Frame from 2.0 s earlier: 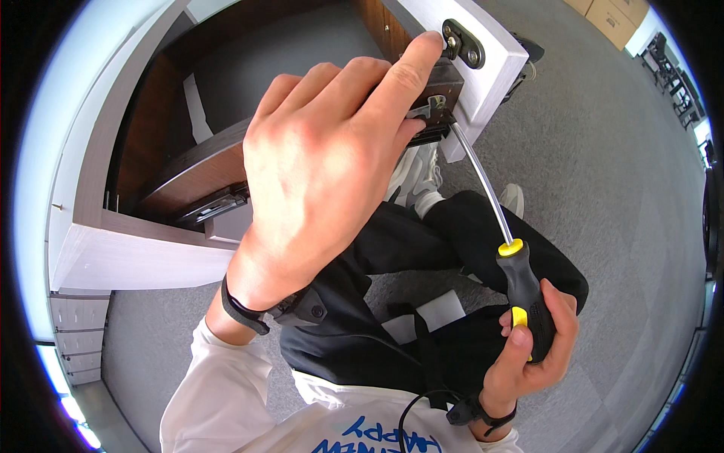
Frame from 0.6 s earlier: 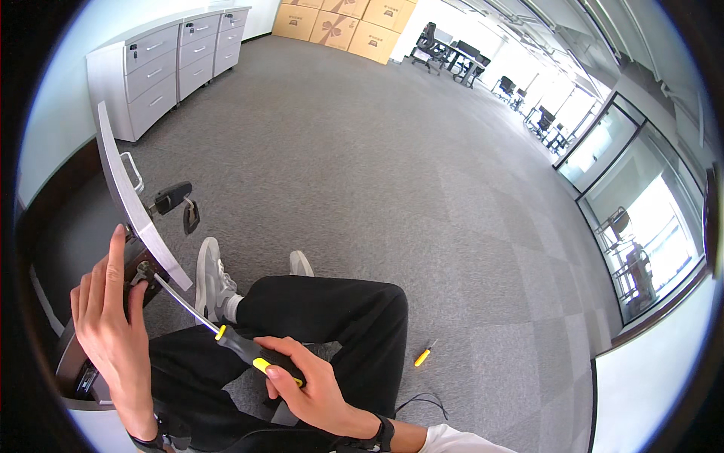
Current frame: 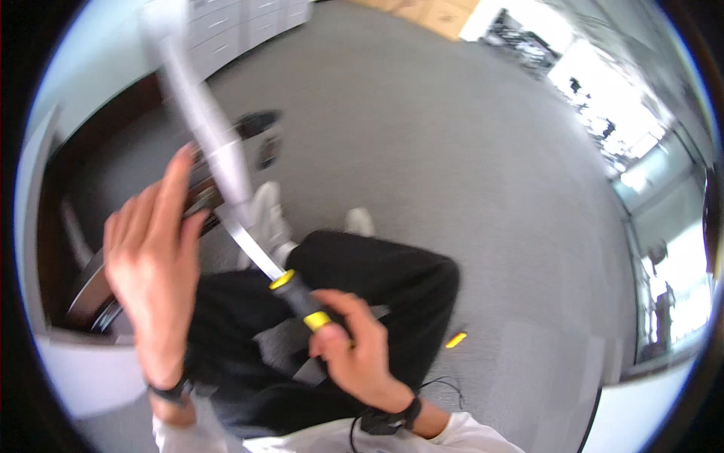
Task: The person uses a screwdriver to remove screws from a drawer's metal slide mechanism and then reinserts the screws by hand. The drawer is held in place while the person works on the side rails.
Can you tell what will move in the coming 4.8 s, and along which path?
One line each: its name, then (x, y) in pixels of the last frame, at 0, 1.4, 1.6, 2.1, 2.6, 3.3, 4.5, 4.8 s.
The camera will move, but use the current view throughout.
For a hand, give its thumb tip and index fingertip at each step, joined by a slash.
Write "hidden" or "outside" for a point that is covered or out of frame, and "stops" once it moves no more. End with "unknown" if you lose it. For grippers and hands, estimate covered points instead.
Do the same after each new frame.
black and yellow screwdriver: (286, 283) (306, 277) (296, 279) (286, 290) (297, 289) (293, 287) (307, 272) (301, 275)
left hand: (183, 220)/(182, 157) (196, 205)/(188, 138) (186, 203)/(180, 141) (189, 256)/(168, 219) (301, 289)/(301, 298) (316, 303)/(334, 321) (340, 298)/(343, 291) (336, 300)/(348, 304)
right hand: (323, 323)/(319, 295) (341, 326)/(342, 284) (325, 342)/(306, 313) (306, 350)/(281, 319) (342, 384)/(388, 293) (348, 383)/(327, 397) (364, 368)/(392, 331) (368, 365)/(356, 377)

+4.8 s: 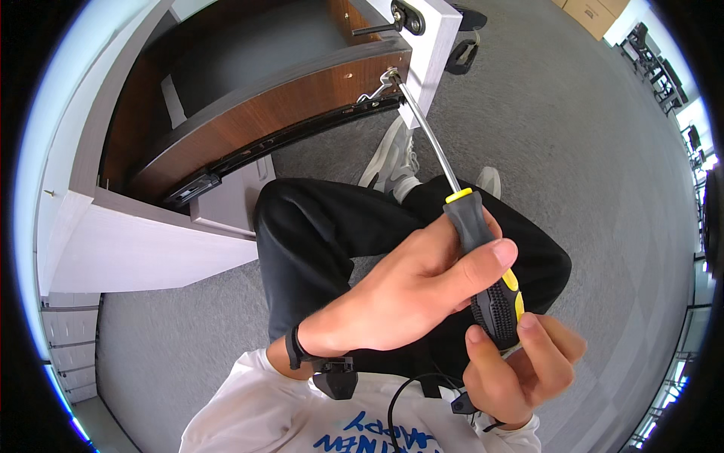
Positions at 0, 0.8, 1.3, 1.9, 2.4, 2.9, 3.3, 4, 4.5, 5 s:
black and yellow screwdriver: (463, 205) (464, 203) (465, 204) (472, 201) (465, 206) (449, 198) (468, 234) (457, 219) (459, 213) (475, 197)
left hand: (513, 242)/(496, 254) (514, 222)/(502, 257) (489, 239)/(490, 231) (503, 296)/(508, 249) (507, 279)/(505, 262) (485, 240)/(468, 256) (497, 297)/(481, 284) (488, 270)/(467, 272) (485, 262)/(473, 260) (488, 249)/(519, 240)
right hand: (481, 328)/(470, 337) (473, 336)/(533, 307) (464, 346)/(508, 325) (475, 322)/(498, 307) (482, 340)/(512, 285) (443, 330)/(431, 332) (450, 359)/(509, 313) (447, 325)/(494, 287) (454, 318)/(496, 281) (466, 342)/(536, 283)

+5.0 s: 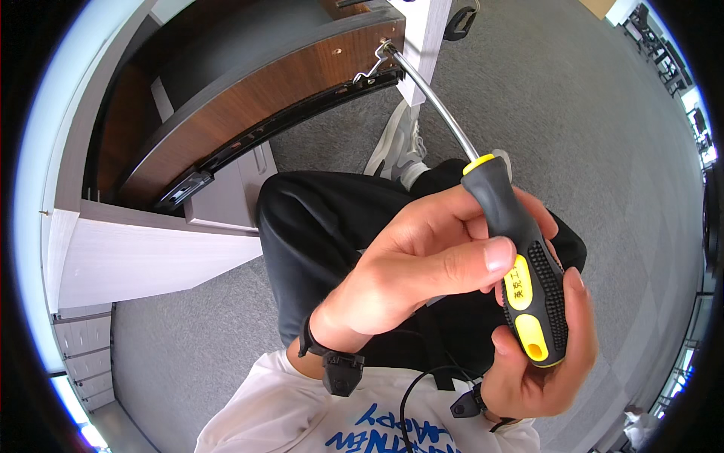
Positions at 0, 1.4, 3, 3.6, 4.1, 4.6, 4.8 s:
black and yellow screwdriver: (488, 182) (489, 182) (481, 180) (476, 191) stops
left hand: (506, 245)/(537, 229) (535, 192)/(523, 210) (530, 222)/(508, 198) (511, 245)/(519, 182) (519, 233)/(515, 156) (525, 231)/(523, 172) (501, 192)/(510, 164)
right hand: (479, 342)/(556, 277) (473, 334)/(574, 258) (507, 317)/(535, 302) (494, 317)/(500, 308) (473, 340)/(546, 257) (486, 313)/(476, 316) (477, 314)/(477, 306)

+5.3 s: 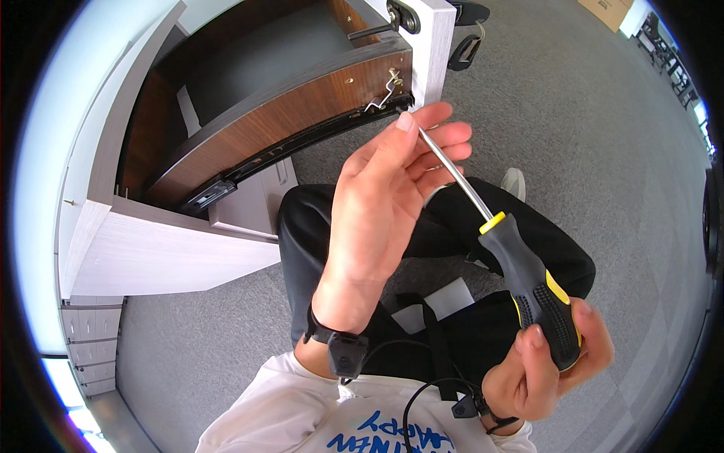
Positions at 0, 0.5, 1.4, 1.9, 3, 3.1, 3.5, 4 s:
black and yellow screwdriver: (499, 234) (533, 256) (536, 273) (625, 282) hidden hidden hidden hidden
small metal wire latch: (387, 92) (386, 90) (393, 118) (364, 255) (231, 44) (236, 51) (251, 73) (235, 92)
left hand: (392, 114)/(436, 111) (386, 112)/(377, 80) (382, 132)/(391, 124) (383, 243)/(381, 232) (266, 41)/(269, 24) (277, 36)/(280, 25) (263, 71)/(257, 65) (247, 90)/(246, 84)
right hand: (528, 333)/(527, 324) (547, 338)/(547, 326) (550, 334)/(552, 323) (620, 318)/(629, 309) (610, 266)/(614, 248) (585, 260)/(584, 241) (444, 292)/(427, 272) (406, 241)/(391, 169)

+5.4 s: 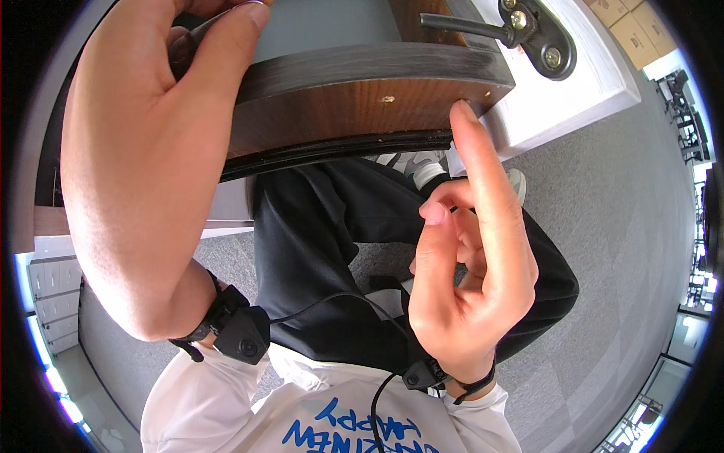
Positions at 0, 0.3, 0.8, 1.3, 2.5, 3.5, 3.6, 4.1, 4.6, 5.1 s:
small metal wire latch: (204, 27) (202, 26) (201, 27) (203, 23) (237, 13) (228, 18) (228, 19) (210, 25) hidden hidden
left hand: (226, 27)/(238, 15) (222, 27)/(234, 13) (218, 30)/(231, 15) (219, 28)/(231, 14) (238, 27)/(243, 13) (232, 40)/(242, 24) (232, 41)/(241, 25) (221, 47)/(230, 30) stops
right hand: (437, 206)/(456, 132) (442, 212)/(451, 142) (450, 210)/(455, 137) (455, 202)/(456, 127) (488, 109)/(629, 63) (483, 112)/(615, 71) (482, 112)/(614, 72) (477, 112)/(612, 72) (478, 117)/(612, 71) (474, 124)/(617, 71)

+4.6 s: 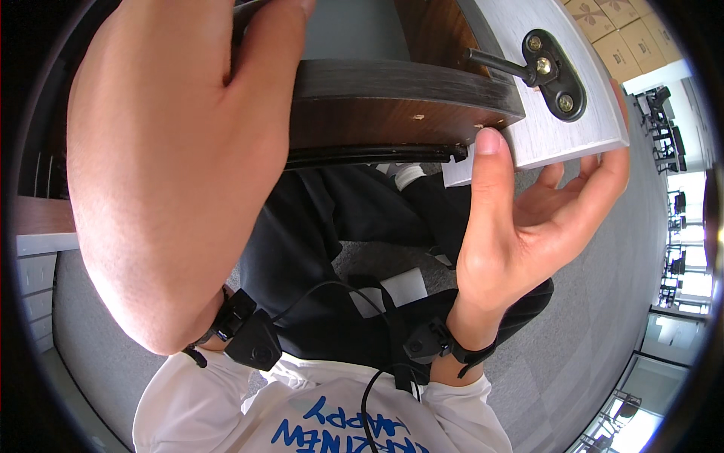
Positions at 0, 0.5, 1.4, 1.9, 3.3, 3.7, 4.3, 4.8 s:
small metal wire latch: hidden hidden outside outside hidden hidden outside (260, 5)
left hand: (271, 27)/(281, 13) (268, 27)/(280, 10) (257, 11)/outside (258, 5)/outside unknown
right hand: (494, 129)/(603, 103) (488, 134)/(607, 104) (494, 202)/(623, 153) (502, 137)/(617, 109) (489, 115)/(608, 93) (493, 110)/(616, 85) (487, 101)/(610, 68) (468, 120)/(598, 89)

